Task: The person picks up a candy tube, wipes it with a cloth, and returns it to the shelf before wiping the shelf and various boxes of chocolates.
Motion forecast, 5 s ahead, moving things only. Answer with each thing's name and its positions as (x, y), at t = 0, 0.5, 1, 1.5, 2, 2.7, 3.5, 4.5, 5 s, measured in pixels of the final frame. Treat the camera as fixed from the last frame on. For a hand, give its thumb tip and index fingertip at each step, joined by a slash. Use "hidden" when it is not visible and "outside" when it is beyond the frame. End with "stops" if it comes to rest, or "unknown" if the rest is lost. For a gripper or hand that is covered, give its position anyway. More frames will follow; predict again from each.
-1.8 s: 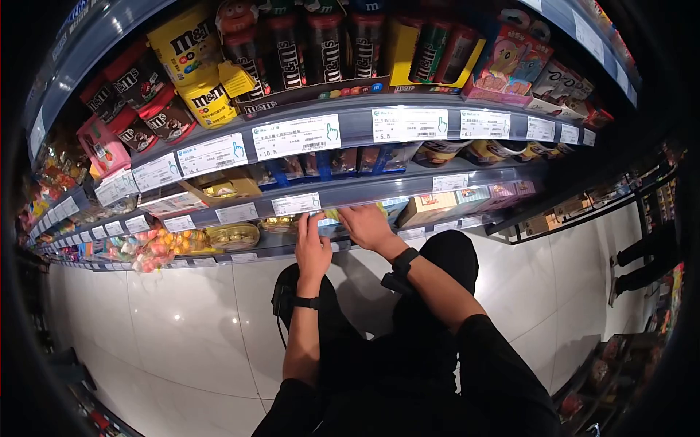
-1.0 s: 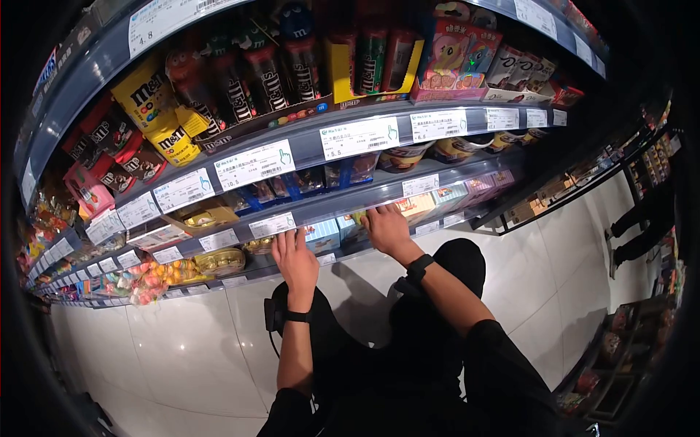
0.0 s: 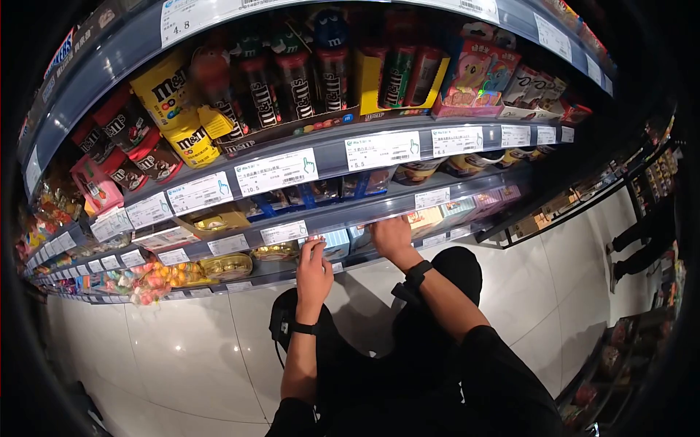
green cloth: (383, 222) (350, 235) (386, 229) (395, 226) (341, 239) (393, 225) hidden (361, 228) (357, 228)
left hand: (325, 259)/(327, 244) (328, 261)/(330, 247) (327, 259)/(329, 246) (324, 260)/(330, 244) (326, 262)/(329, 246) (325, 261)/(326, 246) (325, 260)/(326, 246) (298, 385)/(302, 385) (331, 402)/(334, 403)
right hand: (375, 223)/(379, 219) (335, 241)/(335, 236) (350, 224)/(352, 219) (356, 225)/(359, 219) (330, 242)/(331, 238) (354, 223)/(359, 218) (367, 225)/(372, 219) (363, 231)/(366, 222) (363, 231)/(367, 225)

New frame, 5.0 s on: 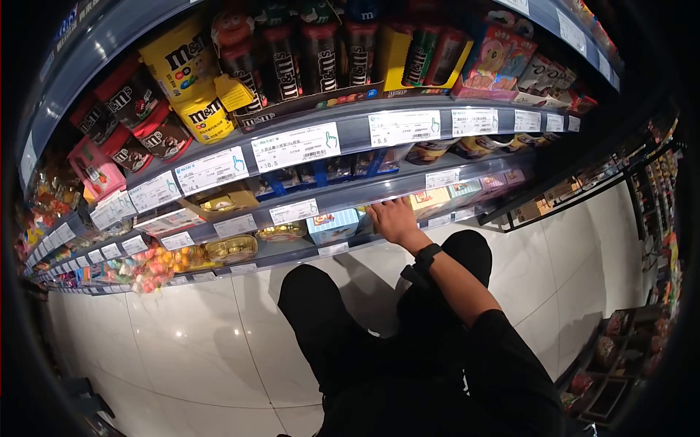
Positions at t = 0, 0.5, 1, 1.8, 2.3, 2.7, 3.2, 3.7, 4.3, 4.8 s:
green cloth: (366, 208) (365, 208) (364, 208) (463, 188) (408, 203) (417, 199) (416, 199) (456, 193) (387, 209) (403, 212)
left hand: (336, 384)/(339, 386) (336, 386)/(340, 387) (323, 395)/(331, 396) (371, 246)/(380, 229) (358, 242)/(370, 210) unknown
right hand: (372, 210)/(376, 204) (373, 210)/(376, 199) (373, 211)/(374, 200) (470, 208)/(468, 193) (416, 210)/(410, 197) (424, 202)/(426, 191) (423, 200)/(426, 196) (438, 190)/(443, 182) (409, 217)/(395, 198) (434, 200)/(433, 193)

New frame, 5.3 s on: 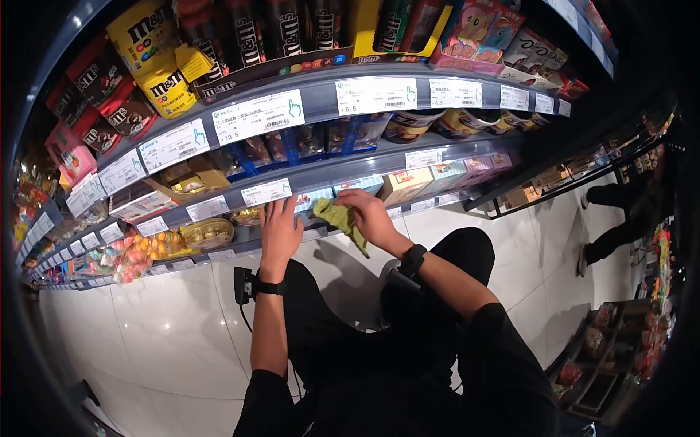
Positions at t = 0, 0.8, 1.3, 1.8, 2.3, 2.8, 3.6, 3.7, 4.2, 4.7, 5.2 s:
green cloth: (341, 220) (341, 218) (327, 222) (344, 216) (318, 214) (314, 212) (330, 230) (323, 230) (318, 223) (319, 209) (337, 218)
left hand: (300, 219)/(297, 194) (294, 228)/(301, 197) stops
right hand: (354, 216)/(340, 205) (337, 236)/(331, 229) (335, 235)/(314, 226) (348, 236)/(338, 230) (330, 225)/(315, 211) (338, 209)/(316, 189) (343, 235)/(338, 226) (334, 235)/(326, 226) (334, 226)/(323, 216) (341, 208)/(338, 190) (358, 218)/(352, 211)

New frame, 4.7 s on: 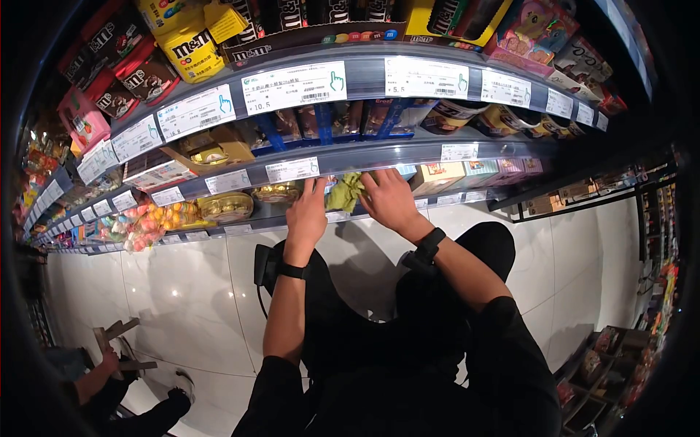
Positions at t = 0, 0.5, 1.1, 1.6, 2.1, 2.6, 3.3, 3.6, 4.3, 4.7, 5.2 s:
green cloth: (346, 192) (362, 203) (362, 198) (358, 205) (361, 204) (374, 198) (386, 187) (406, 182) (425, 226) (394, 222) (406, 226)
left hand: (317, 210)/(327, 180) (316, 213)/(327, 179) (317, 212)/(326, 180) (318, 214)/(326, 180) (316, 214)/(328, 178) (321, 212)/(326, 178) (327, 211)/(324, 177) (326, 211)/(325, 177) (364, 221)/(372, 190) (389, 210)/(389, 197) (396, 205)/(394, 191)
right hand: (369, 194)/(368, 174) (384, 206)/(379, 198) (379, 203)/(380, 198) (371, 211)/(371, 204) (377, 217)/(372, 209) (391, 218)/(395, 214) (399, 207)/(413, 187) (408, 208)/(430, 180) (433, 231)/(435, 212) (398, 237)/(401, 201) (406, 215)/(416, 201)

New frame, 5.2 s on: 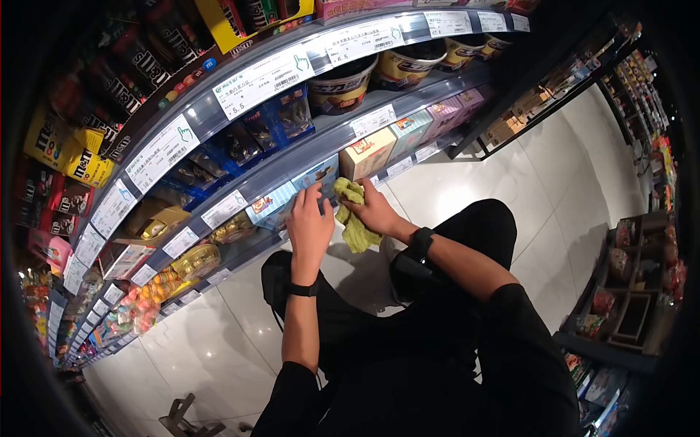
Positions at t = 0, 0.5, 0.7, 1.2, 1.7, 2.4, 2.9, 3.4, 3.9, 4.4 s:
green cloth: (353, 215) (341, 196) (339, 185) (335, 190) (342, 169) (335, 188) (336, 178) (336, 187) (364, 220) hidden
left hand: (331, 202)/(324, 189) (327, 171)/(326, 150) (323, 171)/(327, 151) (334, 172)/(328, 150) (332, 164)/(329, 150) (320, 178)/(326, 153) (323, 176)/(328, 151) (321, 182)/(327, 152) (315, 222)/(307, 196) (278, 222)/(256, 204)
right hand: (349, 205)/(354, 188) (346, 203)/(346, 177) (347, 195)/(349, 163) (341, 187)/(350, 158) (346, 194)/(352, 157) (342, 196)/(342, 174) (342, 191)/(345, 151) (345, 197)/(342, 175) (346, 204)/(357, 193) (326, 180)/(308, 166)

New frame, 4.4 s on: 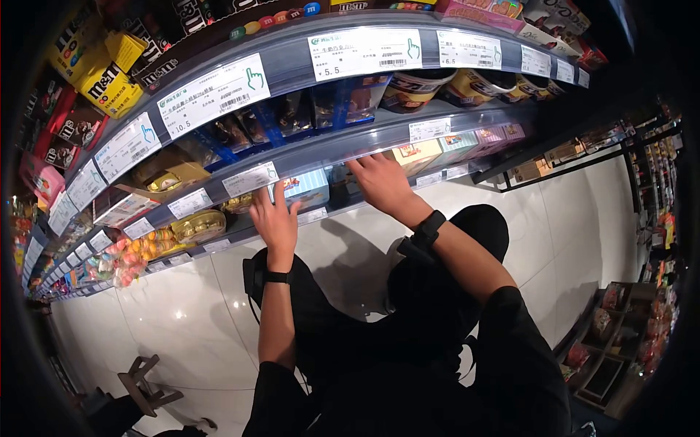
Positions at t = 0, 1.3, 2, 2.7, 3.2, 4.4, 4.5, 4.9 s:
green cloth: hidden hidden hidden hidden hidden (464, 182) (461, 183) (481, 179)
cream yellow box: (418, 156) (418, 156) (418, 156) (418, 156) (403, 159) (371, 165) stops
mint green box: (458, 146) (458, 146) (458, 146) (458, 146) (458, 146) (445, 152) (441, 151) (457, 146)
left hand: (300, 205)/(283, 180) (295, 202)/(280, 181) (325, 203)/(318, 174) (408, 178)/(408, 146) (401, 172)/(397, 147) (435, 157)/(447, 137) (432, 157)/(441, 138) (450, 154)/(459, 133)
right hand: (366, 174)/(353, 155) (355, 185)/(342, 164) (391, 189)/(382, 177) (454, 178)/(448, 151) (431, 159)/(429, 143) (465, 149)/(465, 133) (462, 153)/(461, 137) (488, 149)/(493, 125)

